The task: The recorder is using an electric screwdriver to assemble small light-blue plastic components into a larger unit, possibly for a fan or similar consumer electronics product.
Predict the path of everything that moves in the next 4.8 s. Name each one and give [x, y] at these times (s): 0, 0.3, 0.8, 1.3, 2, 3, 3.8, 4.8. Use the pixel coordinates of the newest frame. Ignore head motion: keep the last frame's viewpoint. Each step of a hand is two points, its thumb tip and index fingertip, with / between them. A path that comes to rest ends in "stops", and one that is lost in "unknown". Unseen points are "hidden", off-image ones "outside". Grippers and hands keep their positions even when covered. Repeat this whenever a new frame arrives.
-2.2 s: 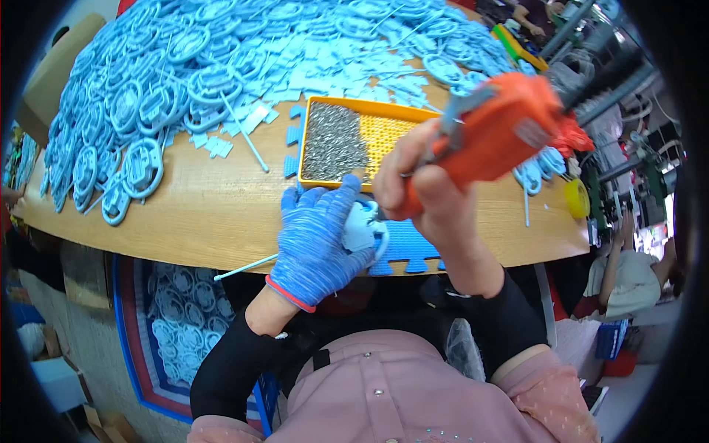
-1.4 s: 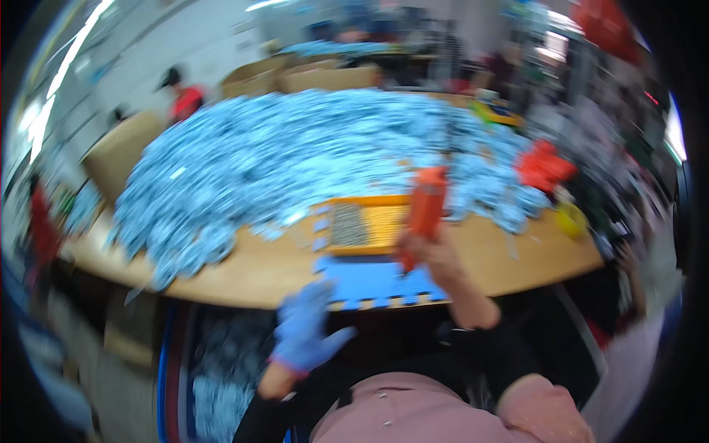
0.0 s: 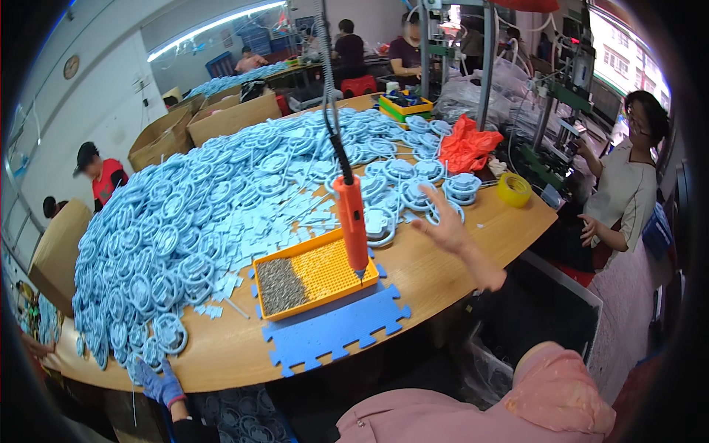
light-blue plastic wheel with rod: hidden hidden hidden hidden hidden [420, 198] [420, 198] [446, 265]
left hand: [165, 362]/[139, 360] [179, 357]/[151, 349] [178, 348]/[156, 342] [176, 350]/[151, 348] [165, 339]/[142, 338] [169, 357]/[147, 356] [173, 349]/[154, 348] [300, 385]/[256, 343]
right hand: [411, 226]/[424, 183] [421, 203]/[436, 173] [336, 178]/[335, 167] [426, 130]/[442, 121] [365, 152]/[367, 143] [436, 164]/[435, 161] [396, 184]/[391, 174] [473, 267]/[436, 228]

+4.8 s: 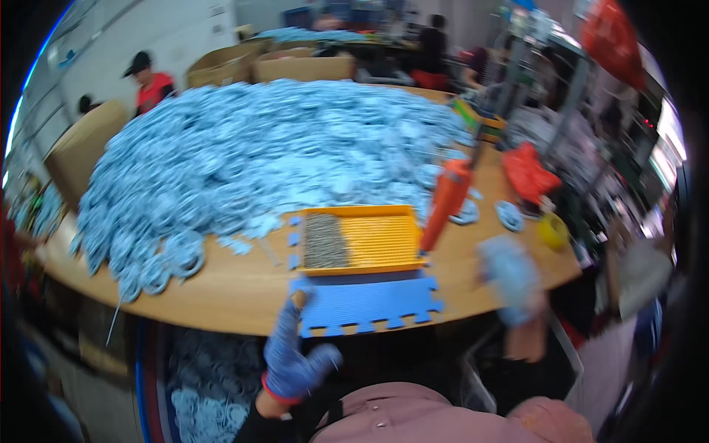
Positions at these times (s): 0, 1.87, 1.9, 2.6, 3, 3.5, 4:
light-blue plastic wheel with rod: [507, 275] [284, 315] [285, 315] [333, 331] [327, 337] [328, 325] [317, 318]
small light-blue cover plate: hidden [524, 228] [518, 237] [353, 328] [347, 337] hidden hidden
left hand: [333, 350]/[299, 293] [276, 322]/[278, 303] [277, 321]/[279, 302] [351, 344]/[314, 309] [351, 353]/[303, 310] [350, 347]/[309, 306] [334, 336]/[282, 300]
right hand: [531, 285]/[509, 239] [524, 218]/[523, 212] [518, 229]/[517, 223] [360, 325]/[359, 325] [355, 337]/[359, 331] [347, 332]/[338, 301] [331, 322]/[331, 298]

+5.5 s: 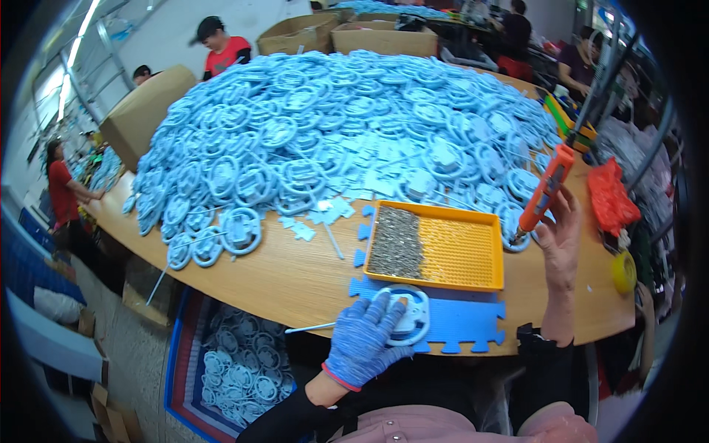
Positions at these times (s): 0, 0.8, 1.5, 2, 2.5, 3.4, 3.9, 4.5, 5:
orange electric screwdriver: [546, 189] [572, 190] [577, 224] [550, 213] stops
left hand: [406, 349]/[399, 300] [296, 202]/[301, 172] [278, 210]/[263, 124] unknown
right hand: [538, 225]/[559, 188] [538, 221]/[546, 191] [545, 254]/[548, 216] [544, 377]/[564, 341] [607, 342]/[622, 301] unknown

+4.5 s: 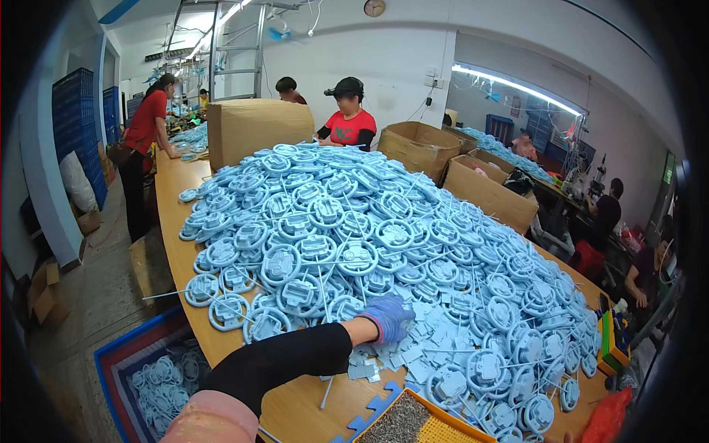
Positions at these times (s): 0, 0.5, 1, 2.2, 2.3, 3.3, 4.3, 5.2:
light-blue plastic wheel with rod: hidden hidden hidden [358, 328] [365, 328] [332, 356] [305, 371] hidden
small light-blue cover plate: hidden hidden hidden [359, 356] [367, 356] [349, 372] hidden hidden
left hand: [405, 332]/[413, 317] [397, 346]/[420, 315] [428, 365]/[451, 313] [291, 226]/[272, 163] [298, 235]/[280, 171] [323, 368]/[336, 342] [304, 395]/[315, 360] [266, 352]/[254, 318]

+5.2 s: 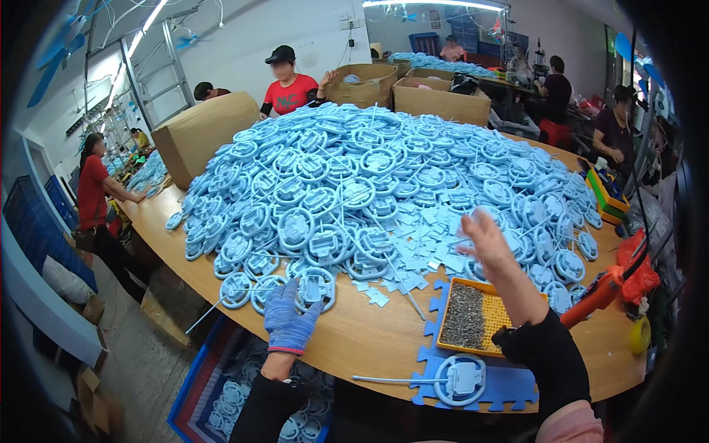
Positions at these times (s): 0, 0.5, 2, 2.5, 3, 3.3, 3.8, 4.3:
light-blue plastic wheel with rod: [315, 288] [313, 283] [355, 267] [358, 275] [373, 279] hidden hidden hidden
light-blue plastic wheel with rod: hidden hidden hidden hidden hidden [374, 240] [376, 238] [337, 286]
left hand: [320, 305]/[295, 281] [318, 296]/[291, 295] [361, 275]/[338, 254] [369, 291]/[343, 256] [381, 288]/[369, 260] [316, 283]/[289, 262] [340, 254]/[313, 233] [287, 256]/[342, 261]
right hand: [464, 213]/[470, 211] [397, 231]/[401, 219] [367, 274]/[381, 267] [371, 269]/[373, 261] [382, 278]/[388, 272] [473, 220]/[470, 229] [390, 259]/[391, 236] [377, 280]/[341, 274]

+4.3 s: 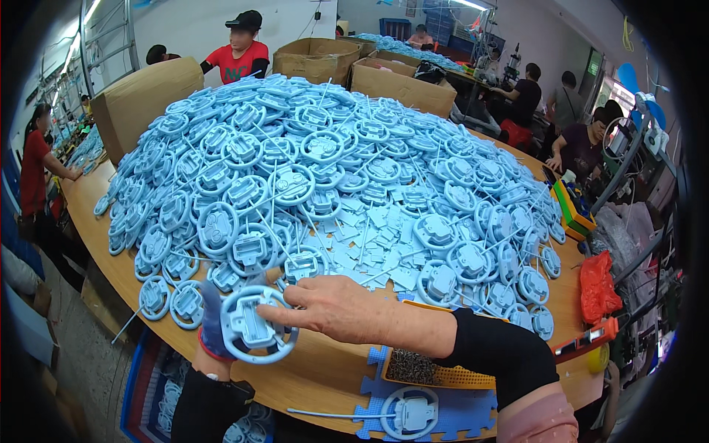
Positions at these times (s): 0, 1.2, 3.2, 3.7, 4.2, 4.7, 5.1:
light-blue plastic wheel with rod: [259, 323] [254, 231] [364, 223] hidden hidden hidden hidden
light-blue plastic wheel with rod: hidden hidden [455, 196] [388, 189] [297, 269] [300, 267] [302, 265]
light-blue plastic wheel with rod: hidden hidden hidden hidden hidden [417, 194] [420, 143]
left hand: [197, 277]/[266, 282] [255, 246]/[236, 226] [366, 217]/[346, 206] [388, 213]/[364, 159] [300, 271]/[290, 235] [307, 302]/[303, 261] [312, 284]/[306, 247]
right hand: [309, 313]/[264, 309] [289, 231]/[292, 235] [449, 207]/[452, 193] [402, 183]/[389, 172] [433, 208]/[434, 202] [402, 205]/[409, 187] [414, 146]/[426, 130]

